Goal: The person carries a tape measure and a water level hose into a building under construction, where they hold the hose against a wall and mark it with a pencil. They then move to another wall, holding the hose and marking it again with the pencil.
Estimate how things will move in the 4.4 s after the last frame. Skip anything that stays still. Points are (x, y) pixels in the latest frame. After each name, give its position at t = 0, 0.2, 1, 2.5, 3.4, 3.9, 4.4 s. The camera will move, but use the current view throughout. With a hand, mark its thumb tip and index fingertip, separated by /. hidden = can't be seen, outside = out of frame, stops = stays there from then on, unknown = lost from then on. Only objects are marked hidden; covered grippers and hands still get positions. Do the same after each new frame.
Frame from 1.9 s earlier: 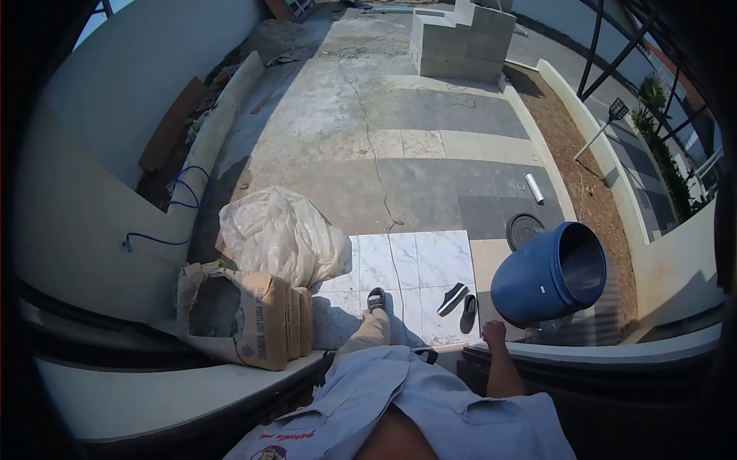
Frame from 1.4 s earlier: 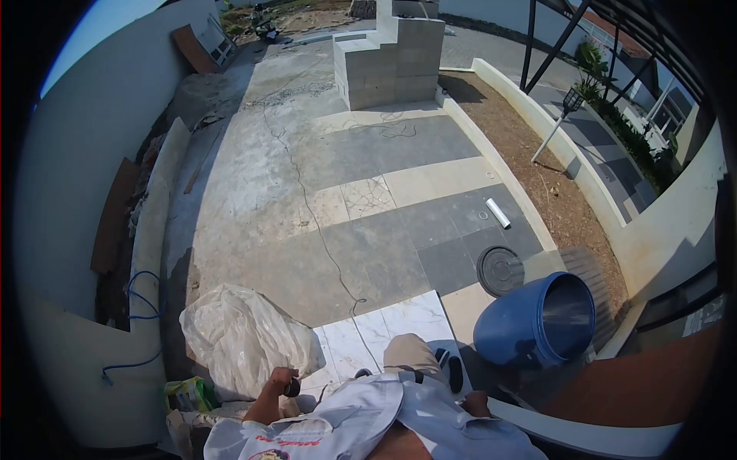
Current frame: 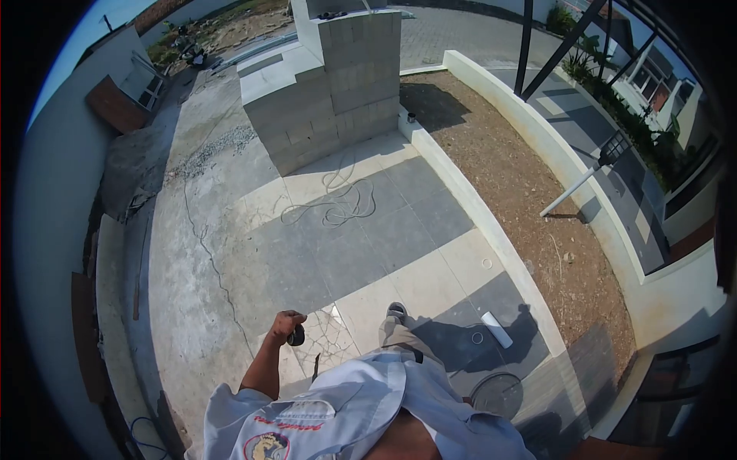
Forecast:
black and yellow tape measure: (296, 336) (316, 336) (342, 140) (363, 13) (369, 11) (366, 14) (369, 22)
clear water level hose: (340, 195) (340, 195) (340, 195) (340, 195) (362, 4) (353, 7) (344, 30)
left hand: (305, 321)/(304, 323) (324, 328)/(325, 322) (344, 131)/(344, 133) (364, 5)/(359, 9) (367, 6)/(368, 10) (362, 10)/(363, 13) (354, 17)/(356, 20)
right hand: (451, 403)/(454, 402) (471, 316)/(472, 315) (435, 111)/(435, 113) outside outside outside (367, 46)/(355, 46)

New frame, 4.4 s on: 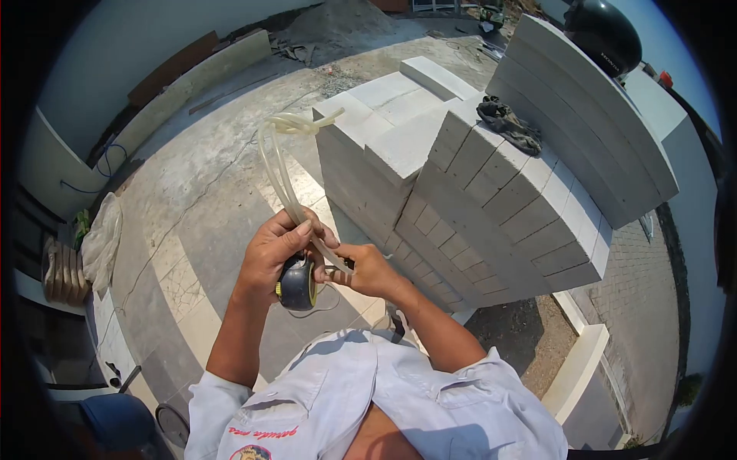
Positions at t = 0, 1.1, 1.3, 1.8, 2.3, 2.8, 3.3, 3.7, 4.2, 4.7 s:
black and yellow tape measure: (296, 284) (118, 343) (127, 318) (90, 335) (67, 367) (84, 315) (73, 285) (40, 322) hidden hidden
clear water level hose: (294, 207) (187, 318) (177, 346) (160, 365) (121, 366) (137, 323) (120, 316) (74, 345) (72, 371) (82, 381)
left hand: (303, 221)/(316, 229) (103, 322)/(112, 330) (118, 295)/(133, 302) (80, 323)/(84, 323) (58, 356)/(60, 356) (79, 298)/(86, 302) (68, 273)/(71, 274) unknown
right hand: (333, 282)/(330, 251) (206, 261)/(215, 263) (143, 279)/(148, 275) (184, 257)/(185, 255) (187, 229)/(194, 227) (88, 291)/(94, 289) (94, 267)/(94, 263) (153, 214)/(153, 209) (165, 191)/(162, 187) (133, 188)/(135, 185)

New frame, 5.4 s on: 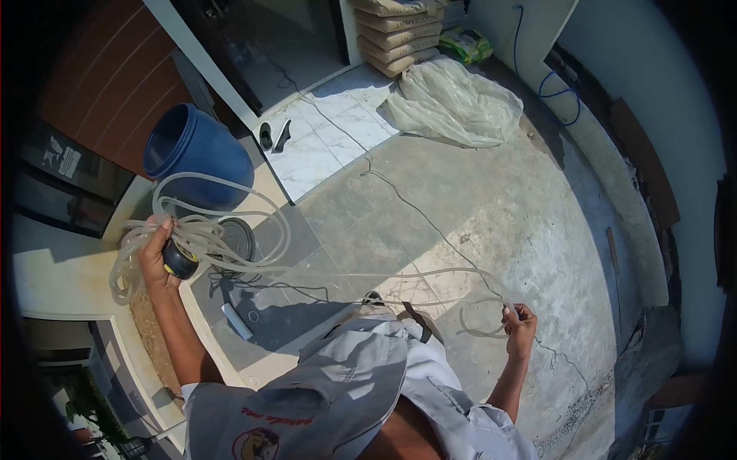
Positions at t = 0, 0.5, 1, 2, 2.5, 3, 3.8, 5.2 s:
black and yellow tape measure: (180, 260) (231, 74) (250, 30) outside outside outside outside outside
clear water level hose: (201, 242) (248, 57) (256, 22) outside outside outside outside outside
left hand: (163, 222)/(164, 213) (228, 53)/(228, 55) (252, 24)/(249, 26) outside outside outside outside outside
right hand: (506, 309)/(507, 311) (457, 98)/(461, 103) (355, 1)/(358, 5) outside outside outside outside outside

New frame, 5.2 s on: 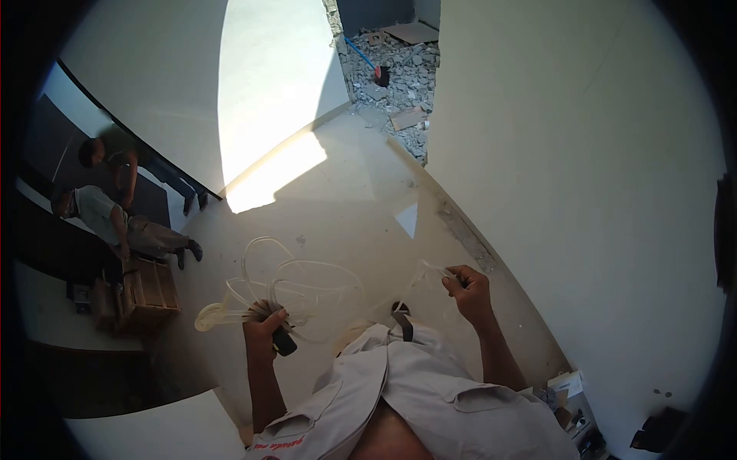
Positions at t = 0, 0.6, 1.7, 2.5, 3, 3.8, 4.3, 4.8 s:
black and yellow tape measure: (283, 342) (268, 134) (346, 25) (383, 4) (408, 6) outside hidden hidden
clear water level hose: (276, 296) (270, 108) (357, 18) outside (425, 1) outside outside outside
left hand: (282, 311)/(278, 305) (277, 122)/(275, 121) (355, 23)/(356, 23) (392, 4)/(394, 5) (419, 7)/(420, 6) (423, 2)/(422, 1) outside/(410, 0) outside/(402, 1)
right hand: (445, 279)/(446, 271) (397, 104)/(400, 104) (418, 34)/(421, 36) (434, 27)/(437, 30) (446, 20)/(450, 24) (442, 19)/(447, 22) (439, 10)/(441, 12) (433, 9)/(435, 9)

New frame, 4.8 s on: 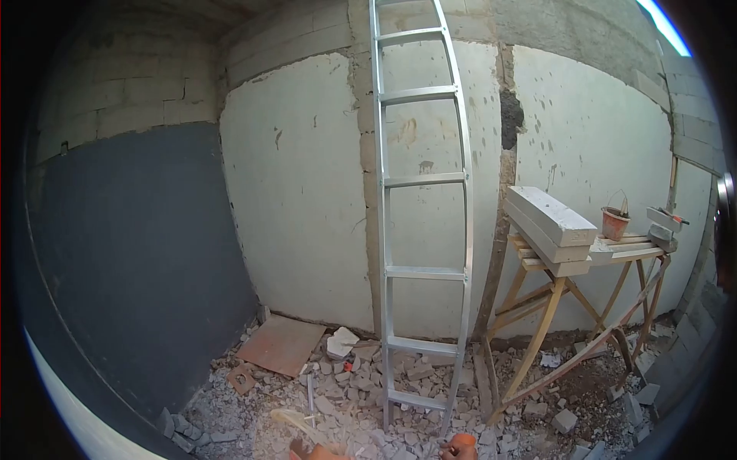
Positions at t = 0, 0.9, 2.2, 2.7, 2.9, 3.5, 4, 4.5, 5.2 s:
black and yellow tape measure: hidden outside (464, 445) (520, 414) (557, 392) (609, 361) (634, 356) (657, 344) (674, 315)
clear water level hose: (302, 428) (435, 438) (507, 413) (552, 388) (579, 367) (624, 347) (646, 345) (663, 341) (676, 311)
left hand: (349, 455)/(346, 454) (414, 452)/(415, 446) (480, 434)/(479, 428) (531, 409)/(530, 406) (566, 391)/(566, 388) (617, 363)/(616, 363) (640, 358)/(639, 358) (662, 347)/(661, 348) (677, 316)/(677, 317)
right hand: (444, 452)/(446, 450) outside (597, 452)/(600, 447) (624, 425)/(626, 422) (640, 403)/(642, 401) (660, 380)/(661, 379) (672, 368)/(673, 367) (682, 365)/(683, 365) (696, 330)/(696, 330)

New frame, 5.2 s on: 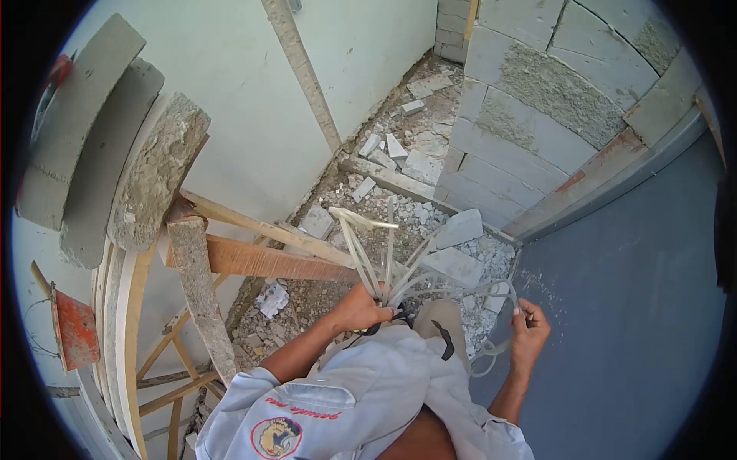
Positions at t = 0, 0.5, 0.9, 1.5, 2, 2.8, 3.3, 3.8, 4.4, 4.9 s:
black and yellow tape measure: (371, 328) (373, 293) (378, 251) (379, 235) (355, 211) (304, 127) (334, 82) (369, 37) (378, 19) (394, 19)
clear water level hose: (386, 276) (374, 238) (371, 192) (363, 182) (345, 158) (303, 94) (343, 59) (390, 25) (401, 11) (418, 14)
left hand: (394, 314)/(394, 305) (389, 270)/(391, 258) (388, 225)/(384, 219) (382, 206)/(375, 200) (352, 185)/(346, 181) (303, 115)/(300, 114) (340, 76)/(336, 75) (379, 37)/(376, 34) (391, 19)/(389, 17) (408, 20)/(408, 19)
right hand: (517, 309)/(520, 301) (512, 232)/(512, 224) (534, 187)/(533, 178) (529, 152)/(526, 145) (485, 120)/(480, 112) (393, 66)/(391, 62) (406, 55)/(406, 53) (429, 42)/(432, 43) (424, 41)/(429, 43) (427, 48)/(434, 51)

